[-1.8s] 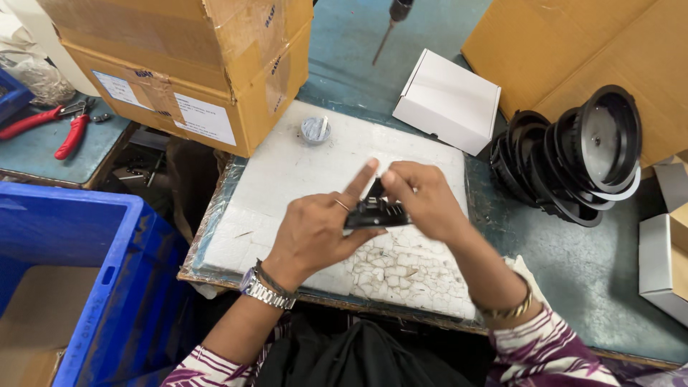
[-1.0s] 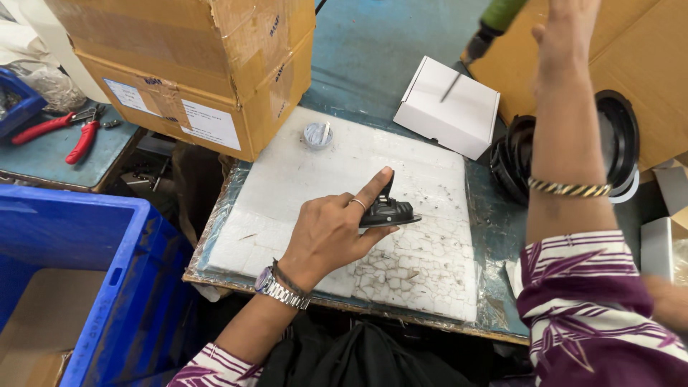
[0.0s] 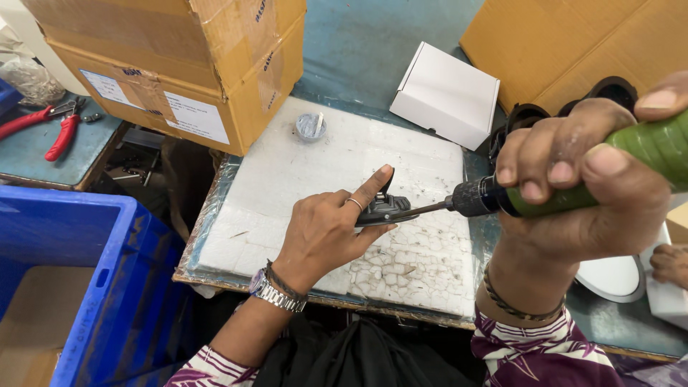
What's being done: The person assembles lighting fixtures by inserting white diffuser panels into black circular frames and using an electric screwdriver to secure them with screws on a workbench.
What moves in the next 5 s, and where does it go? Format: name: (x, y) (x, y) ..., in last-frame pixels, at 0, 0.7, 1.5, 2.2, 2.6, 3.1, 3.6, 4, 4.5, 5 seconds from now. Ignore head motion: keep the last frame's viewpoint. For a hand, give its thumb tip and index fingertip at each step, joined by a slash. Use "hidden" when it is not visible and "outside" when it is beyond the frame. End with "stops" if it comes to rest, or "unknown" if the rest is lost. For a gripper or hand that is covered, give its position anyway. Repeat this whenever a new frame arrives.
green electric screwdriver: (570, 181) (583, 166) (567, 42) (431, 44) (352, 45) stops
black circular light frame: (376, 211) (396, 200) (414, 195) (339, 173) (362, 198) (289, 198) (315, 205) (316, 214) (507, 215) (518, 211)
white diffuser disc: hidden hidden hidden hidden (349, 251) (432, 175) hidden hidden hidden hidden
left hand: (391, 230)/(387, 165) (402, 221)/(398, 160) (397, 218)/(401, 161) (331, 207)/(310, 166) (350, 223)/(337, 187) (227, 193)/(249, 182) (276, 208)/(284, 206) (251, 210)/(271, 203) (358, 248)/(355, 221) (367, 252)/(365, 231)
right hand: (609, 158)/(640, 109) (595, 131)/(645, 84) (473, 134)/(470, 164) (418, 210)/(394, 205) (404, 228)/(365, 225) (455, 198)/(454, 174) unknown

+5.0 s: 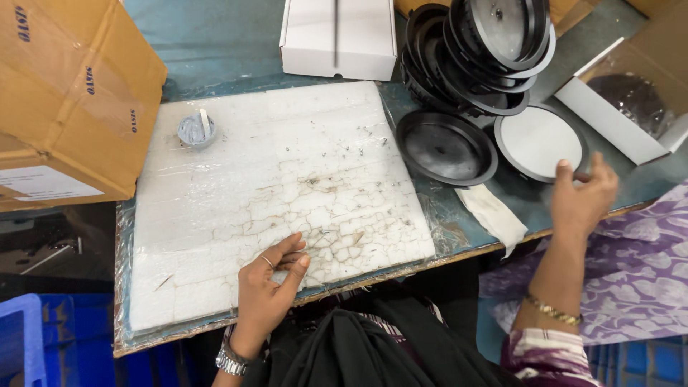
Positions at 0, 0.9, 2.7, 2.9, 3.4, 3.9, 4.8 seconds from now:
green electric screwdriver: (337, 30) hidden outside (443, 151) (406, 223) (327, 288) outside
black circular light frame: (541, 143) (451, 211) (298, 242) (293, 242) (301, 240) (300, 236) (307, 230)
white diffuser disc: (541, 142) (450, 220) hidden hidden hidden hidden hidden
left hand: (306, 260)/(298, 236) (336, 269)/(303, 205) (326, 254)/(279, 179) (325, 251)/(278, 178) (334, 249)/(290, 177) (335, 246)/(287, 176) (331, 240)/(288, 176)
right hand: (560, 164)/(574, 161) (530, 214)/(557, 199) outside (529, 65)/(502, 94) (567, 193)/(564, 174) (549, 234)/(538, 156) (361, 53)/(369, 88)

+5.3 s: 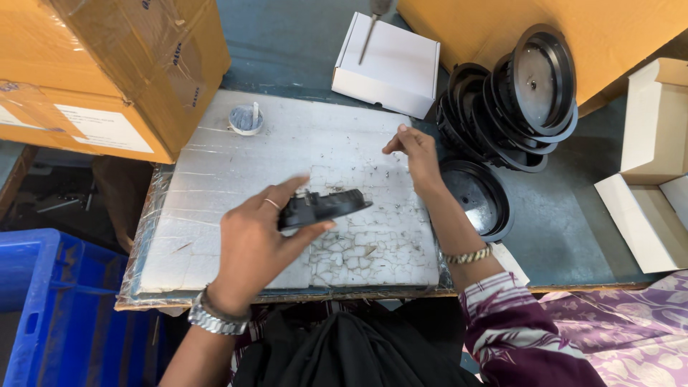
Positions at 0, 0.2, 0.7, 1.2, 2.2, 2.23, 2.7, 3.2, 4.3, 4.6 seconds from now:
green electric screwdriver: (377, 11) (377, 11) (377, 11) (377, 11) (377, 11) (377, 11) (377, 11) (471, 36) (517, 159) (500, 62)
black circular light frame: (323, 209) (313, 192) (324, 222) (332, 224) (336, 231) (336, 231) (335, 215) (334, 216) (337, 216) (340, 215)
left hand: (329, 229)/(300, 175) (286, 199)/(274, 174) (322, 236)/(318, 176) (339, 250)/(315, 179) (343, 251)/(324, 183) (344, 250)/(324, 182) (347, 236)/(325, 169) (346, 233)/(329, 170) (349, 233)/(334, 172) (349, 232)/(337, 171)
right hand: (401, 125)/(391, 147) (371, 178)/(368, 156) (323, 246)/(326, 210) (355, 154)/(358, 173) (332, 176)/(342, 208) (331, 175)/(341, 207) outside outside (676, 174)/(568, 98) outside/(499, 20)

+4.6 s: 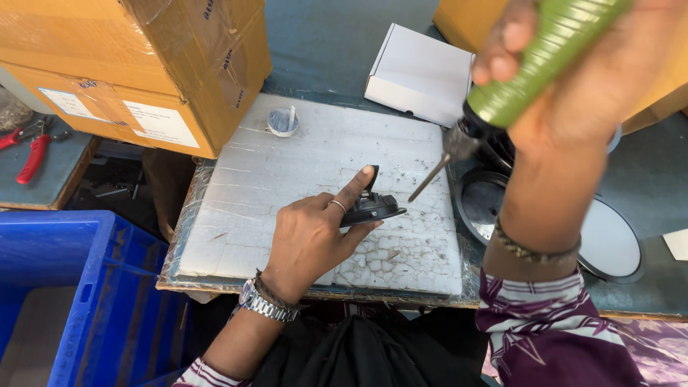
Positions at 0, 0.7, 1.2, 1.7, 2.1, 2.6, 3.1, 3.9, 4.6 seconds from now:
green electric screwdriver: (532, 67) hidden hidden (439, 28) stops
black circular light frame: (368, 210) (364, 220) (355, 216) (310, 178) (320, 208) (321, 223) (325, 226) (330, 232) (335, 234)
left hand: (374, 226)/(368, 167) (372, 241)/(376, 181) (362, 237)/(358, 173) (318, 214)/(292, 177) (327, 250)/(303, 211) (300, 258)/(280, 228) (314, 270)/(291, 232) (328, 274)/(303, 234) (338, 278)/(310, 238)
right hand: (619, 2)/(533, 29) (387, 230)/(368, 226) (410, 180)/(407, 172) (392, 224)/(368, 214) (379, 233)/(349, 228) (368, 229)/(373, 204) (377, 231)/(390, 208) (385, 236)/(395, 216) (395, 231)/(391, 215)

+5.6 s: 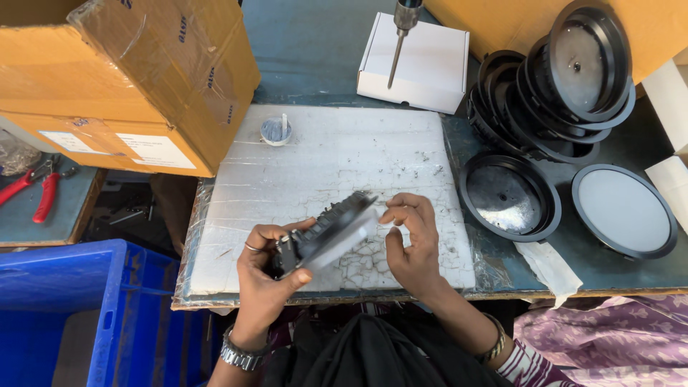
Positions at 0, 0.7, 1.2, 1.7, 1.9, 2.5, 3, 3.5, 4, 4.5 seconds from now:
black circular light frame: (325, 231) (299, 191) (315, 228) (502, 143) (506, 135) (393, 216) stops
black light fixture with white diffuser: (623, 211) (623, 211) (623, 211) (623, 211) (623, 211) (616, 205) (496, 195) (341, 244) (352, 245) (348, 233)
left hand: (312, 274)/(290, 238) (278, 211)/(241, 187) (258, 225)/(256, 195) (305, 226)/(304, 212) (315, 230)/(308, 215) (321, 236)/(314, 221) (369, 244)/(352, 197) (335, 263)/(323, 214) (350, 273)/(333, 199) (357, 254)/(330, 182)

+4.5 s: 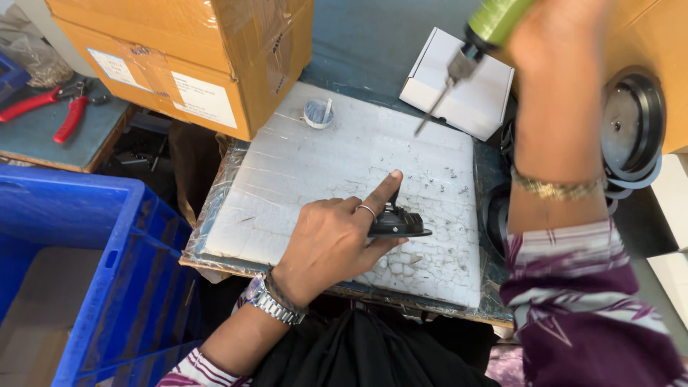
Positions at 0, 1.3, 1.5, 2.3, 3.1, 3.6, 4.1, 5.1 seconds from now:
green electric screwdriver: hidden (585, 231) (588, 229) (575, 227) (569, 54) (468, 27) stops
black light fixture with white diffuser: (392, 224) (404, 230) (403, 228) (410, 225) (430, 225) (391, 218) (392, 193) (421, 209)
left hand: (399, 245)/(395, 170) (409, 256)/(412, 185) (410, 255)/(412, 184) (409, 248)/(413, 181) (407, 248)/(416, 184) (367, 238)/(351, 183) (352, 198)/(319, 141) (403, 234)/(411, 171)

